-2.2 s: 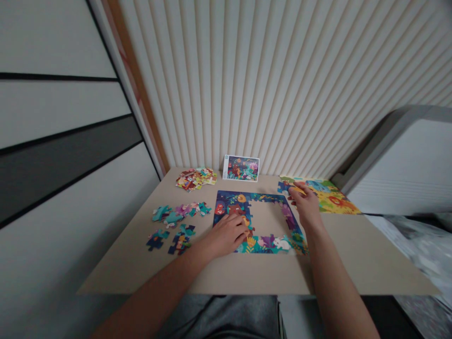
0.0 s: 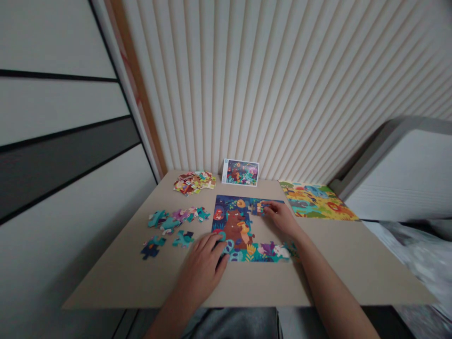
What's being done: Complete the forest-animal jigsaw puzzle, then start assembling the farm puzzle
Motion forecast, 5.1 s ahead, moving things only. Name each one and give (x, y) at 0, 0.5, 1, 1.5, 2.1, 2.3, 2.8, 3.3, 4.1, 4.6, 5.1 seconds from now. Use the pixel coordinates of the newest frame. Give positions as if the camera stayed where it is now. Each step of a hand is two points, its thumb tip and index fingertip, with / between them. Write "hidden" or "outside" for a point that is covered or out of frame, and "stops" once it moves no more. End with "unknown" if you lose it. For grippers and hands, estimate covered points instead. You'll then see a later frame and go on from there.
dark blue puzzle piece: hidden hidden hidden (213, 261) (213, 261) (213, 261) (213, 261) (213, 261) (216, 258) (243, 228) (255, 216)
left hand: (225, 255)/(230, 246) (225, 255)/(230, 245) (226, 255)/(231, 242) (207, 276)/(205, 249) (212, 274)/(212, 254) (212, 273)/(211, 254) (212, 273)/(211, 254) (212, 273)/(211, 253) (212, 268)/(214, 248) (213, 266)/(218, 246) (213, 268)/(220, 257)
right hand: (265, 208)/(262, 205) (258, 209)/(256, 208) (255, 210)/(252, 208) (252, 211)/(252, 208) (252, 211)/(251, 206) (252, 211)/(251, 206) (253, 208)/(251, 203) (253, 210)/(252, 206) (245, 231)/(239, 228) (248, 227)/(247, 229) (261, 215)/(262, 220)

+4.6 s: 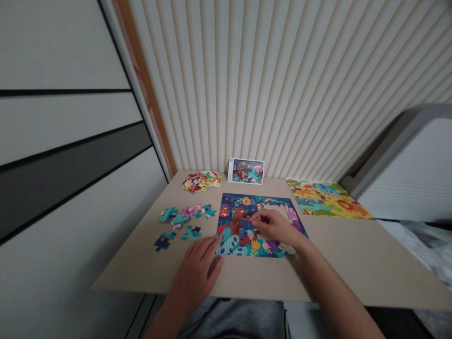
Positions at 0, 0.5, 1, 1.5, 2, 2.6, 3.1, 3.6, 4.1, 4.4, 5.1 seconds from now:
dark blue puzzle piece: (248, 224) (260, 213) stops
navy and teal puzzle piece: (165, 241) (165, 241) (165, 241) (165, 241) (165, 241) (165, 241) (165, 241) (167, 244) (169, 248) (172, 247) (180, 244)
left hand: (219, 259)/(224, 240) (219, 260)/(226, 250) (219, 260)/(226, 250) (219, 260)/(226, 250) (219, 261)/(226, 250) (220, 260)/(227, 250) (221, 260)/(227, 251) (181, 243)/(178, 231) (177, 247)/(178, 233) (191, 224)/(192, 215) (215, 218)/(217, 205)
right hand: (253, 223)/(251, 225) (266, 213)/(267, 217) (265, 215)/(263, 214) (260, 218)/(258, 213) (259, 220)/(257, 214) (260, 222)/(257, 217) (258, 221)/(256, 217) (268, 206)/(267, 208) (268, 206)/(266, 208) (267, 207)/(265, 209) (263, 209)/(261, 212)

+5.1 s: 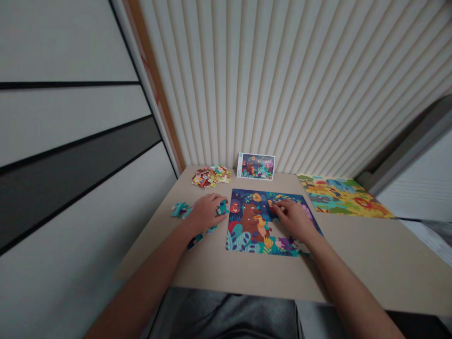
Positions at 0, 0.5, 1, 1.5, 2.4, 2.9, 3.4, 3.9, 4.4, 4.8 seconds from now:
teal puzzle piece with white patch: (222, 207) (207, 190) (225, 207) stops
purple flower puzzle piece: hidden hidden hidden hidden (219, 215) (221, 220) (242, 230) (254, 216) (278, 201) (293, 203)
pink and teal puzzle piece: (209, 208) (209, 208) (209, 208) (213, 206) (231, 213) (233, 222) stops
left hand: (226, 214)/(227, 201) (210, 197)/(209, 181) (212, 213)/(209, 202) (210, 210)/(212, 201) (227, 222)/(234, 204) (219, 227)/(219, 215) (237, 239)/(245, 221) (237, 223)/(243, 217) (234, 230)/(238, 218) (233, 230)/(237, 220)
right hand: (276, 205)/(273, 208) (274, 207)/(272, 209) (274, 207)/(272, 209) (276, 206)/(273, 208) (284, 198)/(282, 199) (279, 201)/(276, 205) (249, 227)/(243, 217) (259, 215)/(254, 210) (284, 198)/(281, 194) (296, 200)/(294, 198)

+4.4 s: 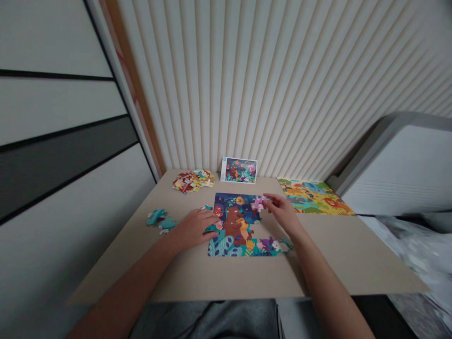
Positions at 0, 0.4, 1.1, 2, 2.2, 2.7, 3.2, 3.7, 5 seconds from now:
purple flower puzzle piece: (259, 203) (273, 205) (265, 209) (280, 204) (278, 210) (276, 209) stops
left hand: (217, 234)/(221, 222) (216, 234)/(220, 224) (209, 219)/(209, 214) stops
right hand: (264, 201)/(262, 196) (276, 202)/(274, 200) (269, 205)/(267, 203) (285, 201)/(285, 203) (282, 205)/(283, 211) (285, 205)/(282, 203) (275, 212)/(271, 207) stops

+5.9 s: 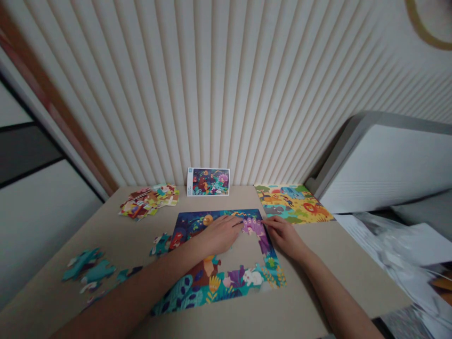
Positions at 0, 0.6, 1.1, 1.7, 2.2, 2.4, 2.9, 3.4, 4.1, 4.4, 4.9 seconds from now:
pink and teal puzzle piece: (169, 265) (169, 265) (169, 265) (169, 265) (170, 265) (175, 264) (217, 261) (251, 239) (249, 237) (251, 237) (253, 237)
left hand: (239, 234)/(247, 229) (240, 244)/(244, 240) (185, 319)/(201, 299) (167, 338)/(181, 315) (167, 282)/(165, 264) (177, 273)/(171, 256) (214, 273)/(215, 247) (255, 249)/(247, 238) (247, 245)/(247, 240) (249, 246)/(249, 242) (251, 246)/(250, 247)
right hand: (268, 227)/(257, 222) (269, 230)/(256, 227) (269, 229)/(259, 227) (270, 229)/(263, 227) (270, 229)/(263, 227) (270, 229)/(262, 228) (271, 230)/(261, 229) (271, 231)/(261, 230) (269, 232)/(264, 232) (269, 232)/(263, 232) (265, 242)/(258, 241)

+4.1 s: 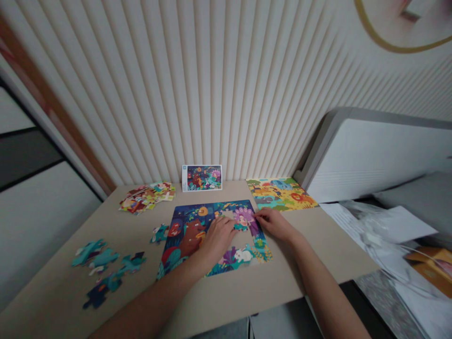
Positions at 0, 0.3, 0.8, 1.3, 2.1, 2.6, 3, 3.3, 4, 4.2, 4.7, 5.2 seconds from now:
teal puzzle piece with white patch: (160, 234) (160, 234) (160, 234) (160, 234) (160, 234) (160, 234) (162, 233) (159, 232) (151, 235) (150, 234) (167, 225) (216, 238)
left hand: (238, 230)/(238, 227) (240, 231)/(240, 228) (242, 231)/(241, 232) (239, 231)/(242, 231) (237, 241)/(239, 237) (160, 246)/(165, 232) (163, 240)/(165, 226) (154, 238)/(161, 222) (140, 233)/(148, 223) (141, 235)/(148, 228) (157, 229)/(161, 226) (217, 228)/(223, 229)
right hand: (258, 218)/(253, 219) (258, 218)/(253, 219) (254, 226)/(248, 227) (252, 232)/(250, 232) (249, 223)/(249, 226) (256, 217)/(252, 216) (256, 216)/(253, 217) (256, 217)/(252, 218) (256, 217)/(253, 218) (256, 217)/(254, 219) stops

